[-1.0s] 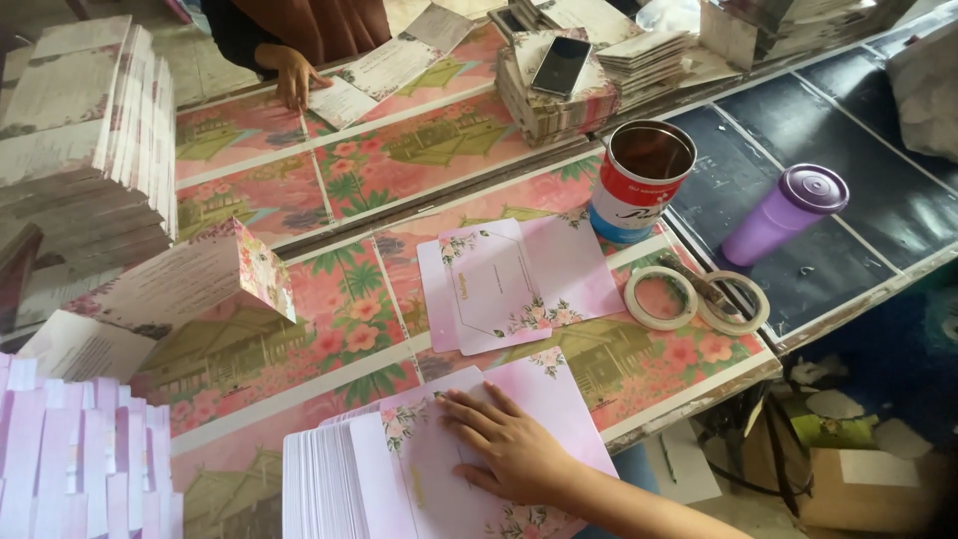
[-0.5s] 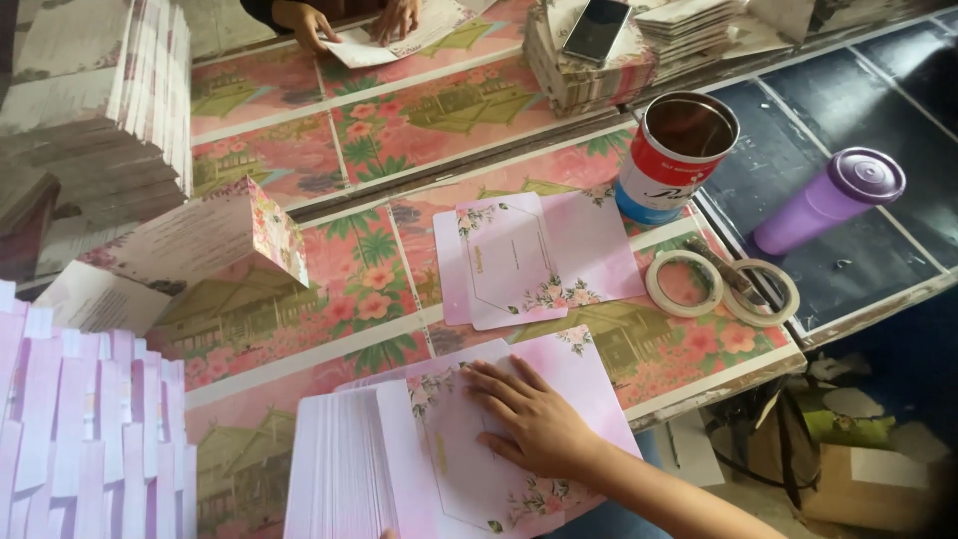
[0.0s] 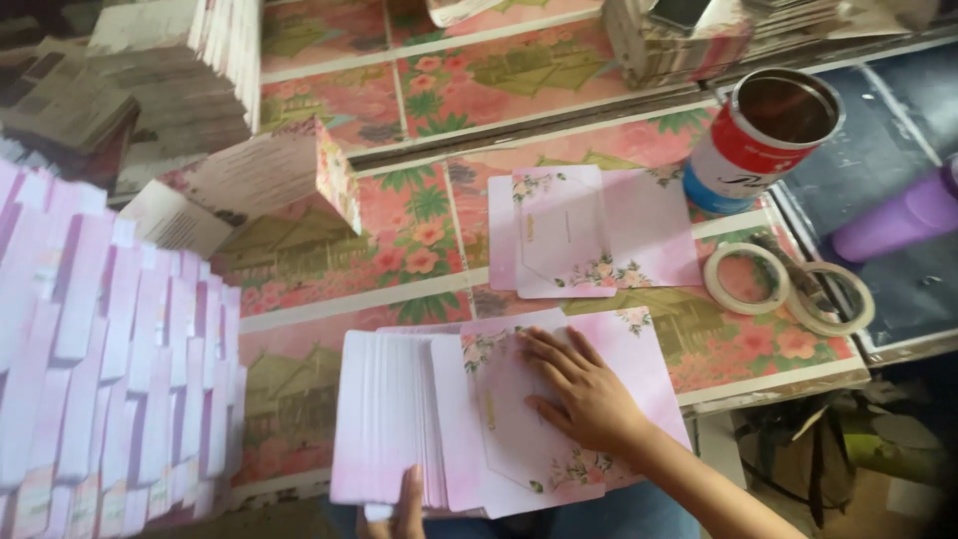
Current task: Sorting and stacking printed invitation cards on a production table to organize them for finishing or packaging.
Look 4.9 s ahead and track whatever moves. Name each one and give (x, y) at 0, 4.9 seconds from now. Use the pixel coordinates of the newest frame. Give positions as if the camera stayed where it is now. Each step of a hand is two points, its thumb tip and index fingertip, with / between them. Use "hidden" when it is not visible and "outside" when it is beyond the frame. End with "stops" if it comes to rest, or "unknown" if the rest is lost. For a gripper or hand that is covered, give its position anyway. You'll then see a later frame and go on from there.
left hand: (410, 475)/(415, 473) (356, 471)/(348, 437)
right hand: (529, 397)/(519, 349) (577, 380)/(571, 346)

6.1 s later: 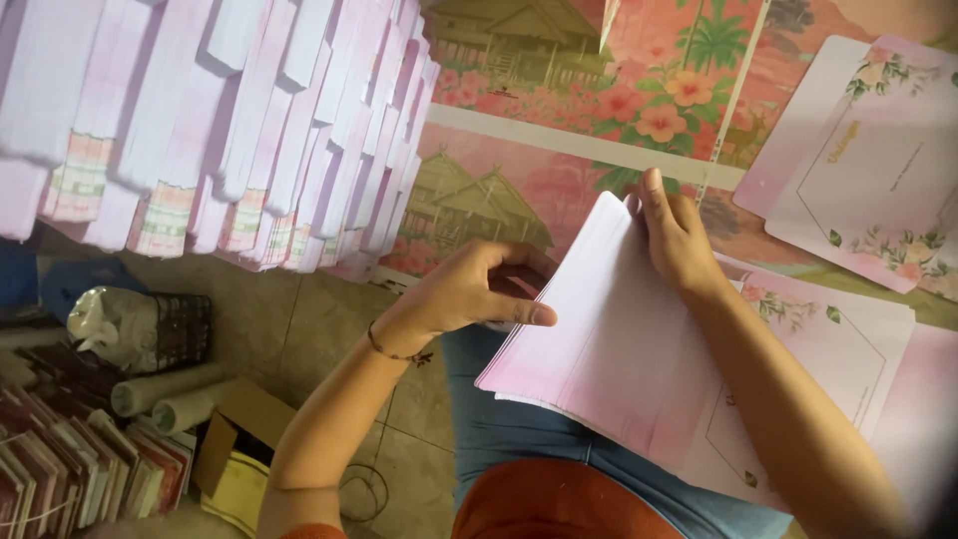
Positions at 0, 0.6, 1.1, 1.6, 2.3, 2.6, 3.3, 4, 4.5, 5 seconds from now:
stack of pink floral invitation cards: (659, 359) (665, 357) (667, 353) (666, 354) (672, 354) stops
left hand: (555, 331)/(560, 280) (574, 335)/(584, 288) (520, 280)/(549, 176) (559, 313)/(568, 281) (554, 294)/(572, 271) (561, 308)/(571, 277) (546, 288)/(559, 267) (552, 296)/(563, 276) (575, 326)/(580, 293) (553, 306)/(556, 245)
right hand: (649, 178)/(619, 216) (686, 171)/(648, 241) (629, 180)/(584, 182) (656, 171)/(613, 225) (635, 170)/(613, 223) (649, 171)/(614, 226) (623, 169)/(619, 223) (652, 164)/(620, 227) (649, 165)/(621, 233) (646, 163)/(603, 214)

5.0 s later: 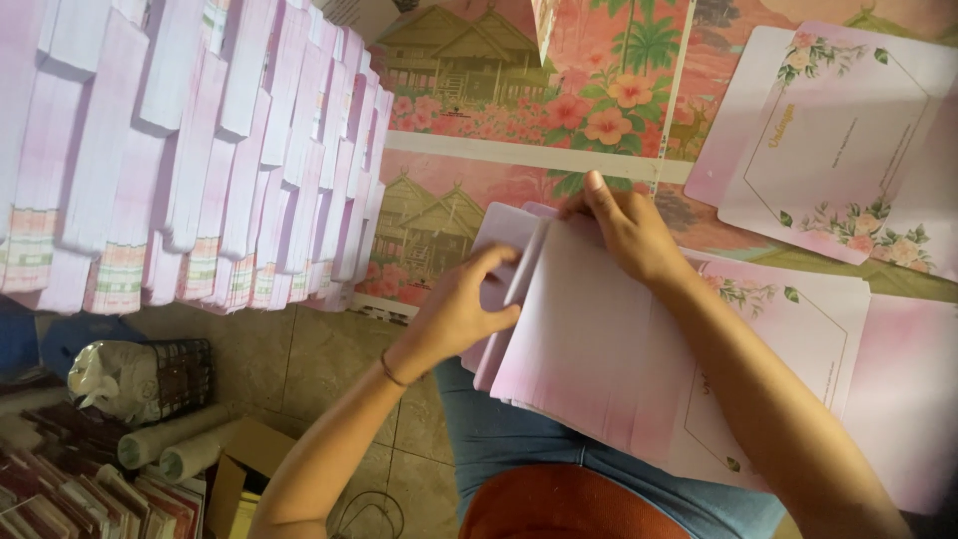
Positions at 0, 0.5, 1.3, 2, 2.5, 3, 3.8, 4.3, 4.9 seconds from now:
stack of pink floral invitation cards: (647, 353) (653, 357) (654, 355) (660, 357) (658, 359) (660, 357) (664, 357) (665, 358) (677, 360)
left hand: (521, 317)/(519, 257) (556, 333)/(557, 306) (525, 310)/(527, 227) (556, 332)/(556, 309) (530, 311)/(529, 253) (564, 333)/(566, 311) (574, 341)/(576, 321) (564, 331)/(566, 314) (593, 356)/(596, 331)
right hand: (592, 170)/(562, 222) (587, 172)/(581, 244) (592, 184)/(562, 162) (587, 181)/(567, 243) (570, 202)/(556, 211) (590, 186)/(560, 240) (600, 180)/(556, 225) (603, 183)/(563, 231) (623, 172)/(577, 243)

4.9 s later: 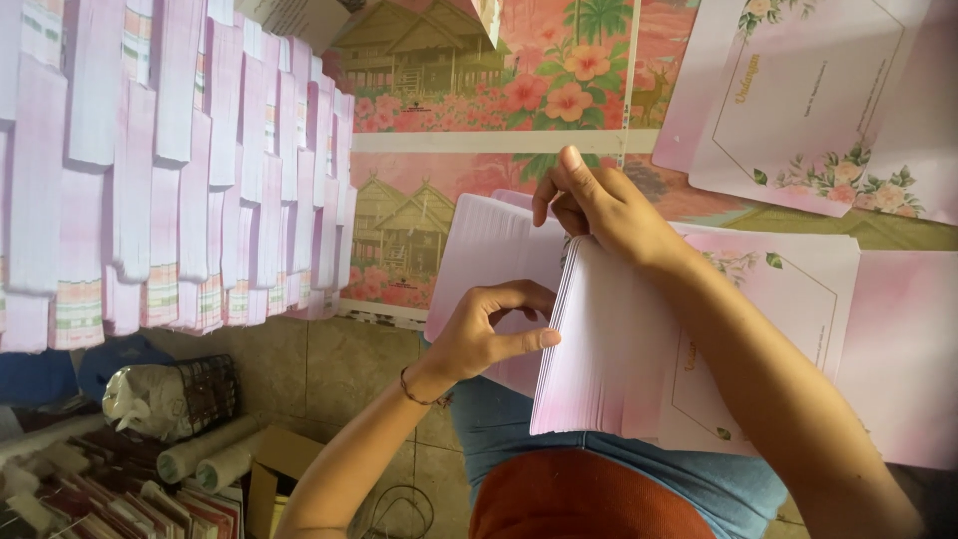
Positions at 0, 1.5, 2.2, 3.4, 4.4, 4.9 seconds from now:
left hand: (560, 339)/(564, 314) (550, 330)/(554, 317) (563, 346)/(561, 329) (586, 358)/(583, 337) (596, 352)/(593, 325) (600, 356)/(598, 330)
right hand: (566, 150)/(536, 227) (526, 226)/(553, 230) (531, 230)/(591, 243) (570, 197)/(578, 259) (563, 210)/(594, 259) (581, 198)/(577, 262)

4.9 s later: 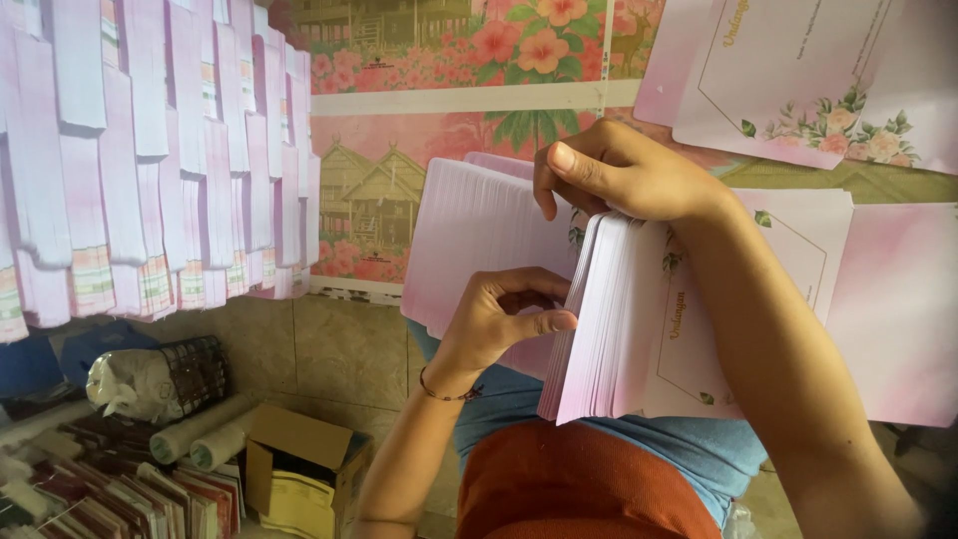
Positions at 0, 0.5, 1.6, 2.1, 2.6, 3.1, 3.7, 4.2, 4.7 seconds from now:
stack of pink floral invitation cards: (636, 305) (635, 303) (640, 303) (650, 306) (638, 307) (654, 302) (648, 305) (648, 303) (655, 301)
left hand: (576, 324)/(573, 296) (568, 300)/(572, 290) (559, 289)/(545, 246) (597, 332)/(595, 312) (594, 328)/(594, 311) (601, 328)/(602, 307) (607, 336)/(608, 309) (580, 309)/(595, 292) (622, 340)/(621, 311)
right hand: (547, 152)/(548, 224) (535, 161)/(558, 226) (529, 164)/(531, 203) (572, 150)/(561, 234) (570, 148)/(563, 235) (575, 152)/(571, 232) (598, 144)/(583, 236) (565, 141)/(534, 213) (607, 127)/(557, 237)

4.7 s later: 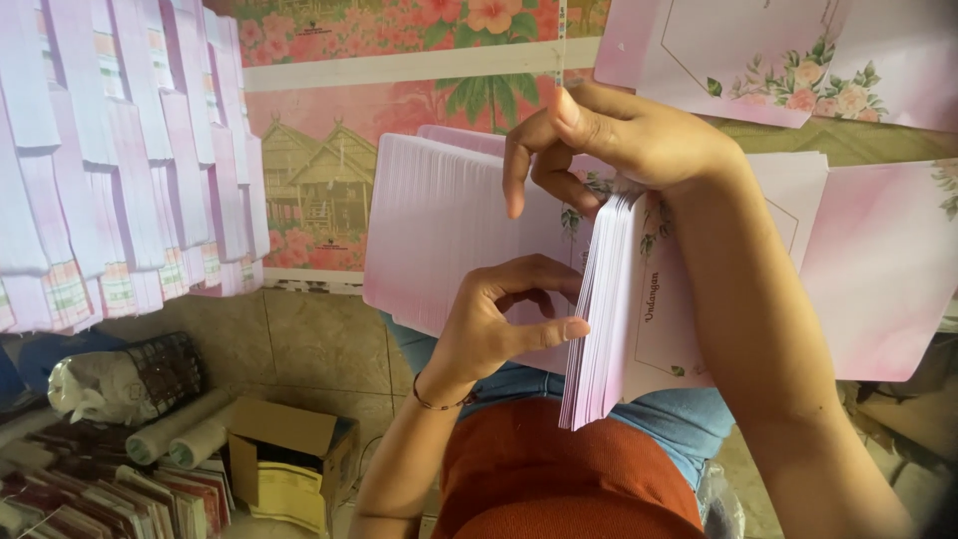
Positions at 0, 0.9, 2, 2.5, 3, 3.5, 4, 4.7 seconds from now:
stack of pink floral invitation cards: (617, 284) (628, 282) (625, 286) (595, 283) (621, 291) (615, 283) (624, 283) (656, 283)
left hand: (585, 325)/(584, 294) (596, 331)/(596, 301) (554, 293)/(548, 265) (555, 393)/(525, 303) (599, 378)/(528, 283) (554, 341)/(539, 303) (555, 344)/(544, 297) (593, 357)/(588, 308)
right hand: (549, 94)/(511, 220) (541, 113)/(545, 216) (618, 244)/(559, 202) (506, 183)/(514, 154) (619, 52)/(548, 111) (642, 64)/(569, 114) (623, 76)/(563, 128) (655, 70)/(605, 157)

